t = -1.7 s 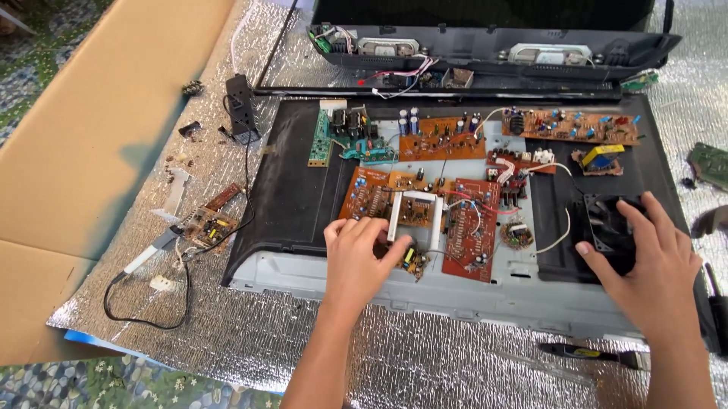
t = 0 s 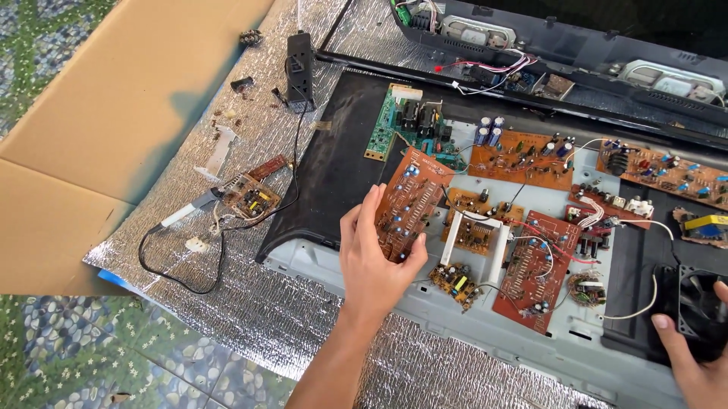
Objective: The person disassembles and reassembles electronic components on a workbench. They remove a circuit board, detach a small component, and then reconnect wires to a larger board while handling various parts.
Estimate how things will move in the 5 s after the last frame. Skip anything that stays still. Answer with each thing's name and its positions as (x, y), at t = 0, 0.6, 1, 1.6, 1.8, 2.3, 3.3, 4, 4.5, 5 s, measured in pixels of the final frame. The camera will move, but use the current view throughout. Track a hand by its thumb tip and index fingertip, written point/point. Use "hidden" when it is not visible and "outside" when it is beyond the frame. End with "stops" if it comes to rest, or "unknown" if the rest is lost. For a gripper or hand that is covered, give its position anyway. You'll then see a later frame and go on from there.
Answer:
brown circuit board with blue capacitors: (407, 204) (388, 199) (385, 203) (392, 197) (398, 200) (397, 198) (392, 196) (375, 187) (346, 195) (318, 200)
short thin black wire: hidden hidden (388, 285) (388, 285) (388, 285) (388, 285) (388, 285) (388, 285) (388, 285) (353, 279)
left hand: (420, 235)/(376, 189) (397, 229)/(357, 182) (394, 228)/(354, 182) (396, 228)/(358, 181) (403, 230)/(367, 182) (404, 232)/(375, 196) (401, 230)/(357, 185) (397, 206)/(354, 179) (386, 211)/(330, 183) (342, 202)/(325, 191)
right hand: (659, 317)/(716, 286) (660, 335)/(725, 289) (700, 333)/(723, 308) (445, 169)/(445, 174) (450, 164)/(453, 173) (441, 162)/(444, 173) (438, 196)/(442, 204) (443, 194)/(451, 213) (479, 155)/(488, 152) (366, 287)/(364, 270)

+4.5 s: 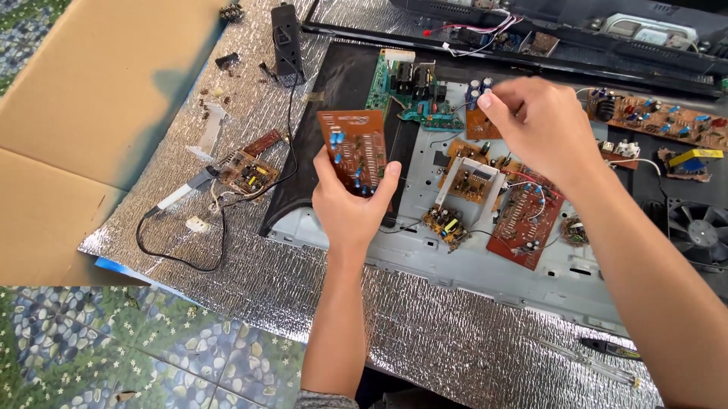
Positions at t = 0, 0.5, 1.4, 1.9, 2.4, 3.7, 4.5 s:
brown circuit board with blue capacitors: (356, 153) (325, 166) (329, 173) (288, 161) (349, 176) (580, 254) (523, 323)
short thin black wire: (400, 228) (373, 229) (372, 229) (381, 233) (388, 236) stops
left hand: (398, 165)/(339, 143) (351, 163)/(331, 156) (366, 159)/(333, 165) (334, 150)/(288, 154) (350, 172)/(341, 157) (517, 276)/(527, 245) (462, 312)/(490, 300)
right hand: (484, 104)/(491, 102) (382, 242)/(377, 228) (381, 226)/(396, 248) (382, 253)/(383, 235) (439, 320)/(429, 312) (534, 292)/(531, 291) (665, 347)/(617, 278)

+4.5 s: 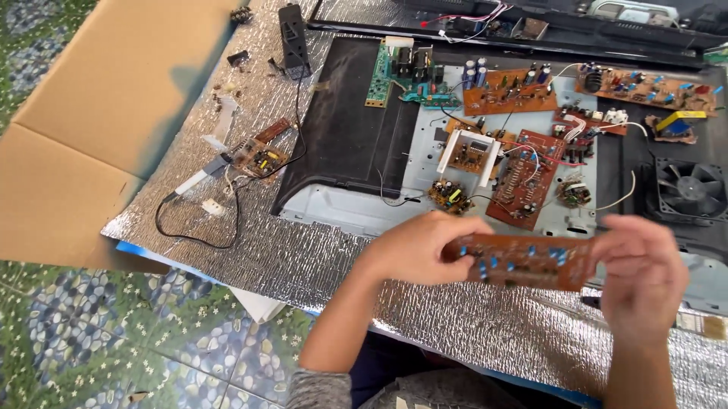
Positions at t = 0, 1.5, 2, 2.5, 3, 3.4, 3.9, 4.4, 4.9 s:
brown circuit board with blue capacitors: (523, 262) (478, 292) stops
small circuit board with yellow transformer: (450, 197) (456, 220) (495, 239) (524, 240) (534, 251) (571, 242) (548, 257) (554, 254) (570, 248)
short thin black wire: (389, 200) hidden hidden hidden hidden (417, 228) (406, 235) (396, 242) (386, 249)
left hand: (466, 261)/(493, 249) (465, 243)/(447, 191) (517, 266)/(484, 218) (501, 255)/(501, 251) (496, 253)/(493, 265) (418, 226)/(422, 230) (472, 248)/(470, 228) (547, 251)/(549, 247) (554, 230)/(557, 232)
right hand: (653, 270)/(609, 222) (569, 268)/(551, 272) (510, 258)/(498, 235) (537, 255)/(534, 224) (527, 257)/(550, 238) (569, 248)/(587, 225) (538, 268)/(571, 240) (539, 257)/(572, 234) (583, 247)/(582, 240)

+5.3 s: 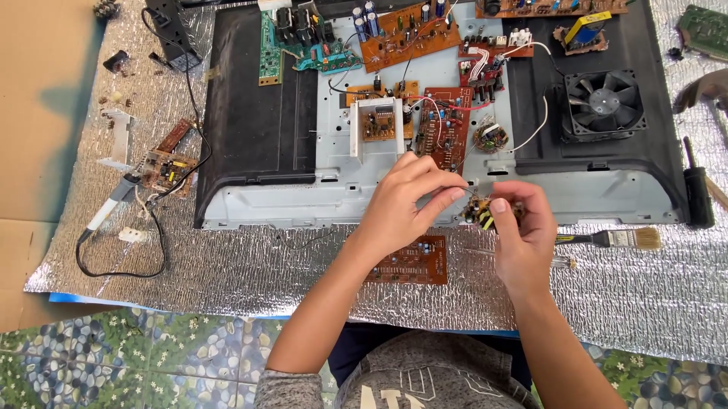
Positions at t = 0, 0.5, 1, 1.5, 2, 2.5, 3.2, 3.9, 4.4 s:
small circuit board with yellow transformer: (491, 212) (484, 215) (486, 221) (482, 223) (502, 208) (515, 191) (484, 154) (503, 158) (506, 162)
left hand: (459, 187)/(464, 187) (451, 184)/(457, 186) (453, 181)/(453, 191) (456, 182)/(451, 196) (462, 196)/(467, 196) (467, 202)/(461, 211) (453, 187)/(453, 190) (455, 183)/(461, 177) (450, 188)/(455, 184)
right hand: (499, 197)/(497, 184) (466, 216)/(480, 209) (460, 208)/(480, 204) (465, 215)/(481, 212) (474, 219)/(506, 183) (495, 200)/(538, 167) (472, 153)/(475, 118) (499, 154)/(505, 128) (505, 155)/(508, 143)

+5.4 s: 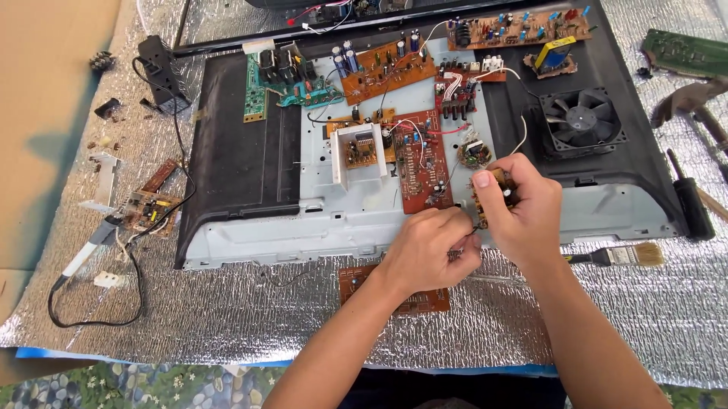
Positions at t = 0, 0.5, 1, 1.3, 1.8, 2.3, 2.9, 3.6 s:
small circuit board with yellow transformer: (493, 195) (501, 193) (502, 189) (657, 154) (546, 172) (450, 203) (281, 277) (228, 295)
red-brown circuit board with red and white wires: (423, 161) (423, 161) (423, 161) (446, 201) (453, 168) (440, 178) stops
left hand: (476, 236)/(459, 248) (479, 231)/(459, 251) (480, 232)/(463, 250) (488, 279)/(473, 296) (480, 224)/(470, 234) (466, 220)/(439, 182) (298, 291)/(276, 263) (377, 183)/(323, 130)
right hand: (482, 171)/(485, 184) (491, 166)/(491, 179) (495, 162)/(491, 172) (702, 115)/(675, 139) (580, 149)/(546, 142) (465, 211)/(473, 185) (524, 188)/(515, 165) (442, 285)/(430, 236)

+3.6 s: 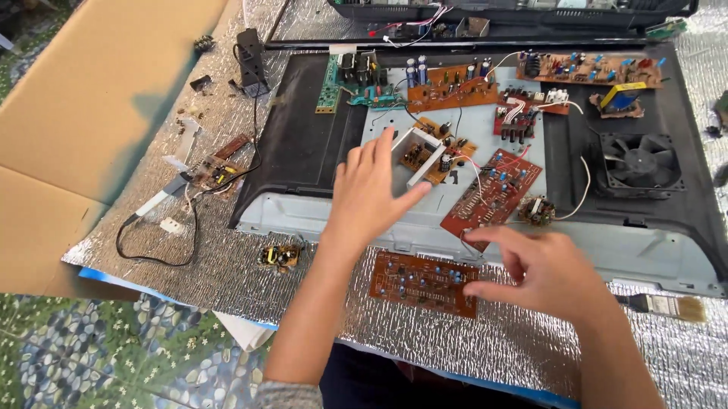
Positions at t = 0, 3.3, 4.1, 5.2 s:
circuit board with U-shaped aluminum heatsink: (430, 151) (412, 133) (423, 144) (425, 151)
left hand: (430, 184)/(390, 129) (402, 179)/(385, 128) (415, 170)/(384, 126) (432, 174)/(387, 128)

